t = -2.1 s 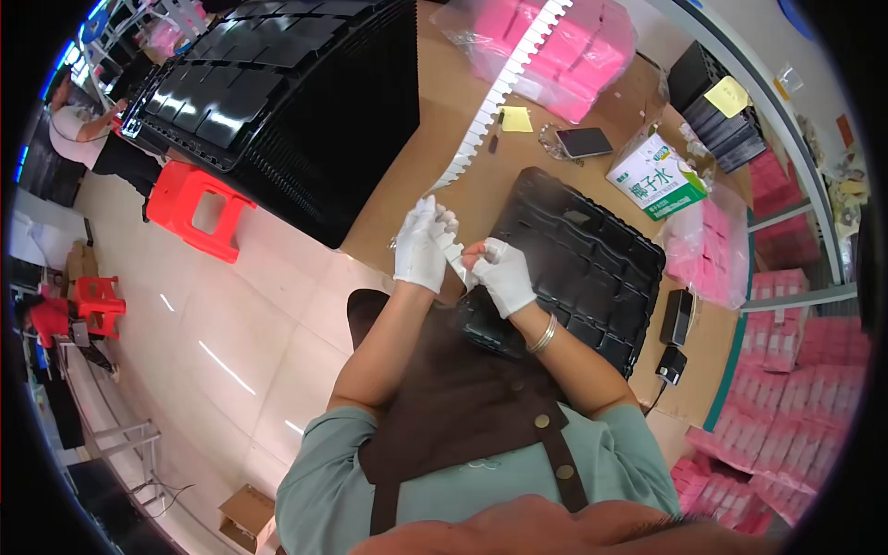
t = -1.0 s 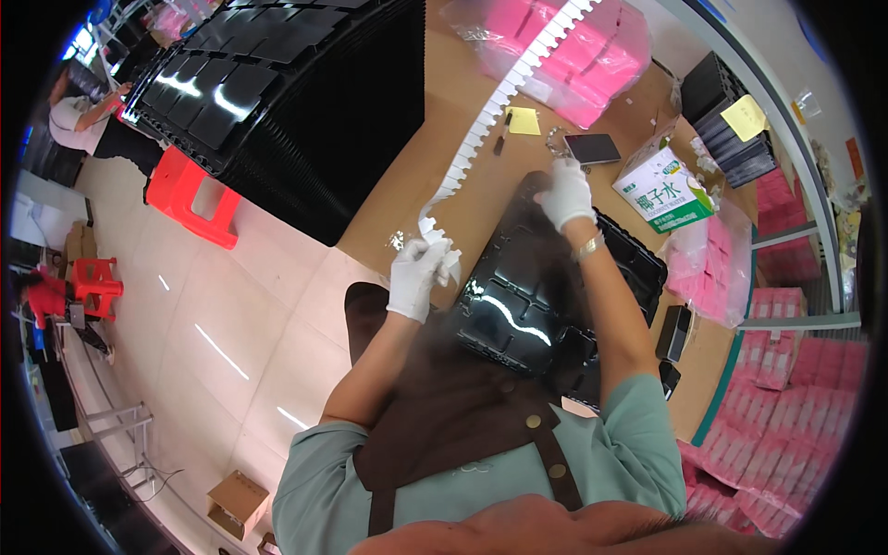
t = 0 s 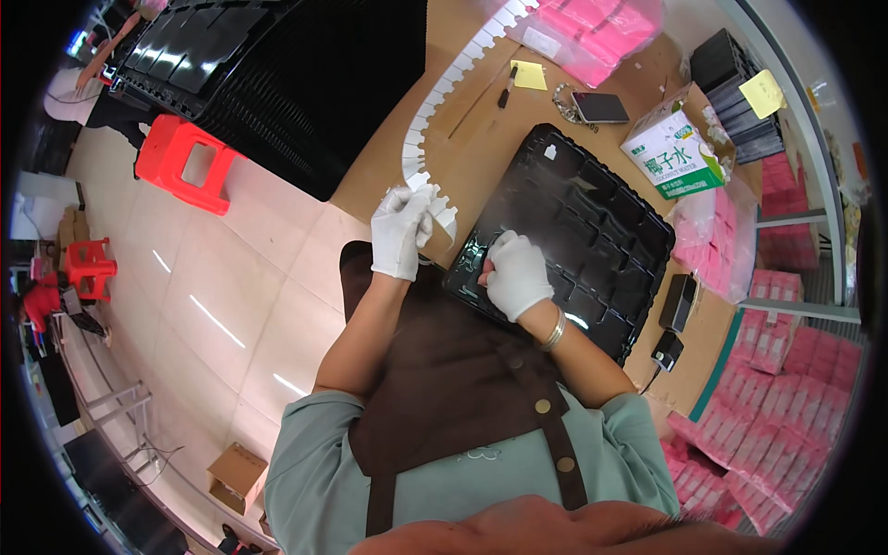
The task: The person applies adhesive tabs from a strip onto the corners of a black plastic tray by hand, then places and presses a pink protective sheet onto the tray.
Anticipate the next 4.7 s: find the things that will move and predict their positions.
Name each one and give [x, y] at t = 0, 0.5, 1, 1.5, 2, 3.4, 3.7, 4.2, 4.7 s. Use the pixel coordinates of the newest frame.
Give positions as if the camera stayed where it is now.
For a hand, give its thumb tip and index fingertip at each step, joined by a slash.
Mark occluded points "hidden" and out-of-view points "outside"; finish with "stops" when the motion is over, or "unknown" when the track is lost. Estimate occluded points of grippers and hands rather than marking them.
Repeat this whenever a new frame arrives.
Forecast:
white strip of adhesive tabs: [425, 111] [469, 119] [466, 82] [507, 86] [493, 108] [452, 96] [461, 84] [465, 75] [469, 81]
small white adhesive tab: [482, 248] [488, 277] stops
small white adhesive tab: hidden [473, 231] [647, 231] [653, 234] stops
small white adhesive tab: hidden hidden hidden hidden [509, 228] [604, 347] [642, 283] hidden hidden
left hand: [426, 189]/[428, 199] [458, 202]/[460, 208] [455, 177]/[465, 178] [502, 197]/[506, 207] [494, 208]/[497, 212] [431, 195]/[443, 192] [434, 191]/[445, 188] [431, 196]/[436, 201] [436, 194]/[442, 198]
right hand: [490, 277]/[494, 270] [478, 234]/[480, 230] [654, 232]/[655, 231] [635, 222]/[655, 205] [518, 238]/[519, 235] [617, 347]/[615, 347] [650, 284]/[648, 282] [657, 237]/[657, 234] [661, 237]/[658, 234]

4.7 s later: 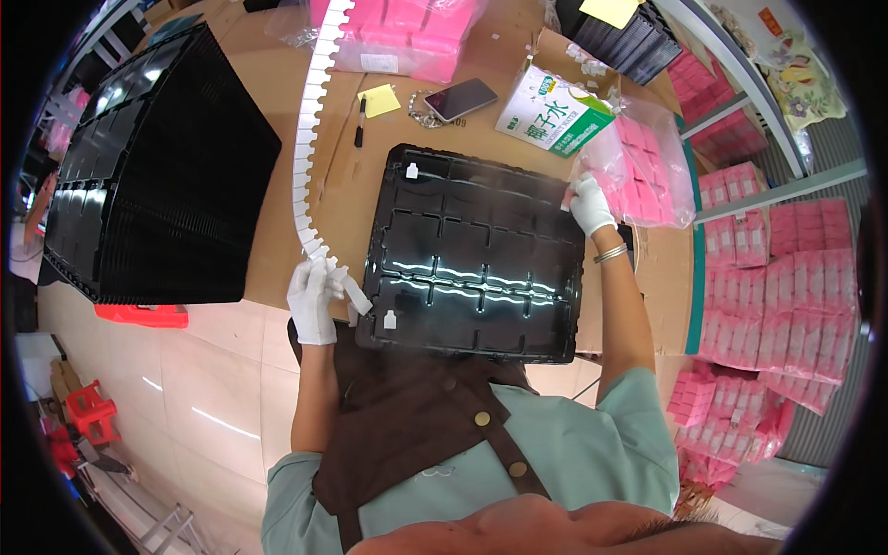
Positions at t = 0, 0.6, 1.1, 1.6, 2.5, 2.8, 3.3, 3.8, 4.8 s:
white strip of adhesive tabs: [304, 146] [291, 163] [301, 158] [293, 164] [348, 139] [357, 108] stops
small white adhesive tab: [566, 204] [569, 205] [566, 205] [559, 181] hidden hidden hidden hidden hidden
left hand: [318, 262]/[327, 262] [308, 273]/[316, 276] [320, 270]/[326, 273] [314, 274]/[322, 276] [353, 276]/[334, 256] [387, 282]/[376, 263] [386, 280]/[373, 264] [353, 278]/[342, 266] [471, 244]/[486, 238]
right hand: [576, 198]/[571, 196] [581, 201]/[577, 199] [575, 202]/[573, 199] [560, 175]/[561, 176] [432, 162]/[426, 161] [419, 298]/[414, 297] [412, 304]/[407, 304] [604, 63]/[602, 60] [667, 165]/[662, 162]

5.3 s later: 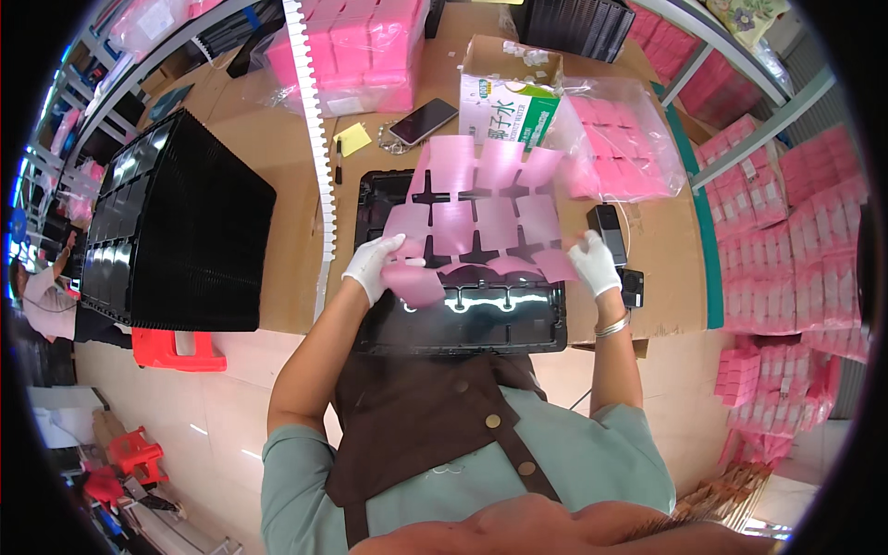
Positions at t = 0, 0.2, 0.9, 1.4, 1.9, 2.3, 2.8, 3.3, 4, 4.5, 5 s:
pink protective sheet: [479, 215] [469, 226] [465, 236] [458, 257] stops
left hand: [400, 235]/[407, 239] [387, 245]/[387, 240] [383, 286]/[353, 252] [372, 315]/[345, 280] [376, 321]/[359, 290] [392, 214]/[388, 205] [434, 237]/[424, 207] [406, 230]/[398, 209] [369, 351]/[380, 333] [367, 338]/[370, 329] [376, 325]/[342, 291]
right hand: [567, 247]/[576, 240] [551, 266]/[562, 255] [548, 261]/[552, 261] [538, 290]/[544, 288] [537, 291]/[546, 289] [550, 272]/[563, 261] [484, 239]/[507, 203] [501, 240]/[525, 200] [538, 348]/[532, 331] [575, 321]/[567, 317] [544, 317]/[567, 293]

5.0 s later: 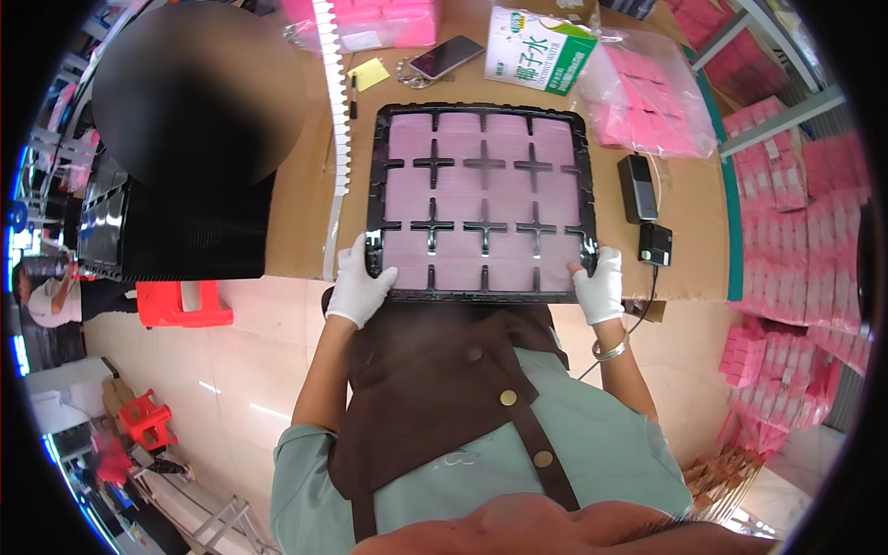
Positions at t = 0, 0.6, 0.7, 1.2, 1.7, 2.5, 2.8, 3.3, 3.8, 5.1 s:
white strip of adhesive tabs: [340, 122] [340, 122] [340, 122] [340, 122] [340, 122] [280, 104] [290, 102] [257, 123] [269, 130] [290, 120]
black plastic tray: [481, 200] [450, 155] [288, 99] [67, 167] [116, 170] stops
pink protective sheet: [483, 200] [452, 153] [293, 96] hidden hidden hidden hidden hidden hidden hidden
small white adhesive tab: hidden hidden hidden hidden hidden hidden [344, 187] [416, 134] [406, 129] [406, 129]
small white adhesive tab: hidden hidden hidden hidden hidden hidden hidden hidden [340, 201] [396, 270]
left hand: [394, 267]/[358, 231] [310, 248]/[303, 233] [179, 307]/[181, 301] [100, 237]/[91, 223] [135, 209]/[133, 194] [339, 160]/[341, 167] [329, 171]/[336, 175] [300, 196]/[311, 193] [317, 198]/[331, 198] [342, 164]/[354, 163]
right hand: [572, 267]/[597, 245] [585, 246]/[618, 217] [589, 265]/[615, 190] [469, 278]/[470, 277] [471, 277]/[470, 273] [394, 194]/[391, 187] [355, 196]/[357, 194] [428, 130]/[426, 123] [351, 210]/[349, 206] [396, 199]/[384, 196]

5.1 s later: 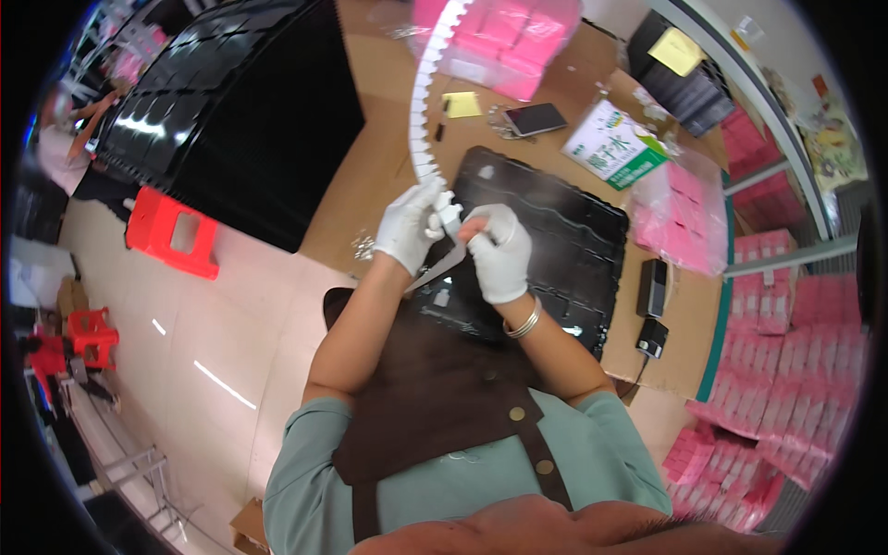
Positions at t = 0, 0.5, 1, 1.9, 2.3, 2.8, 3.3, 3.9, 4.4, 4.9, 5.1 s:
white strip of adhesive tabs: [419, 125] [425, 110] [425, 114] [418, 128] [398, 129] [401, 133] [383, 134] [374, 128] [380, 108] [401, 115] [407, 120]
small white adhesive tab: [454, 226] [601, 230] [607, 226] [607, 226] [607, 226] [607, 226] [607, 226] [607, 226] [605, 228] [607, 229] [590, 197]
small white adhesive tab: hidden hidden [464, 225] [575, 345] [575, 347] [577, 349] hidden hidden hidden hidden hidden
left hand: [433, 184]/[441, 186] [434, 191]/[439, 196] [461, 205]/[458, 218] [423, 194]/[433, 195] [401, 199]/[410, 199] [406, 200]/[414, 203] [382, 203]/[386, 206] [373, 197]/[375, 198] [355, 209]/[358, 211] [384, 209]/[385, 212] [386, 204]/[381, 203]
right hand: [474, 235]/[467, 230] [602, 228]/[614, 212] [467, 235]/[467, 229] [581, 343]/[585, 340] [585, 346]/[585, 342] [587, 350]/[588, 349] [581, 343]/[583, 341] [599, 319]/[605, 315] [610, 225]/[609, 226] [617, 227]/[613, 226] [594, 195]/[592, 193]

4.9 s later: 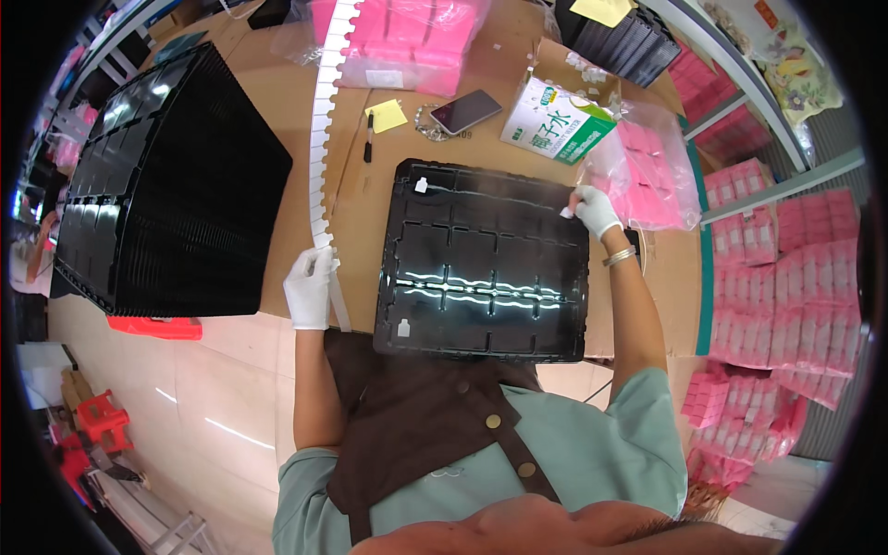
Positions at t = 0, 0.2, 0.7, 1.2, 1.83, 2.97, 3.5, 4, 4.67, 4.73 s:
white strip of adhesive tabs: [318, 153] [326, 154] [360, 152] stops
small white adhesive tab: [566, 212] [538, 186] hidden hidden hidden hidden hidden hidden hidden hidden
left hand: [327, 252]/[329, 253] [328, 246]/[324, 244] [334, 286]/[331, 279] [403, 292]/[398, 279] [403, 292]/[398, 279] [406, 296]/[401, 285] stops
right hand: [577, 205]/[572, 204] [545, 179]/[542, 178] [437, 182]/[439, 181] [446, 183]/[440, 183] [460, 159]/[458, 160] [452, 194]/[442, 191] [446, 187]/[445, 185] [443, 185]/[445, 183] [434, 188]/[445, 188] [434, 188]/[445, 188]

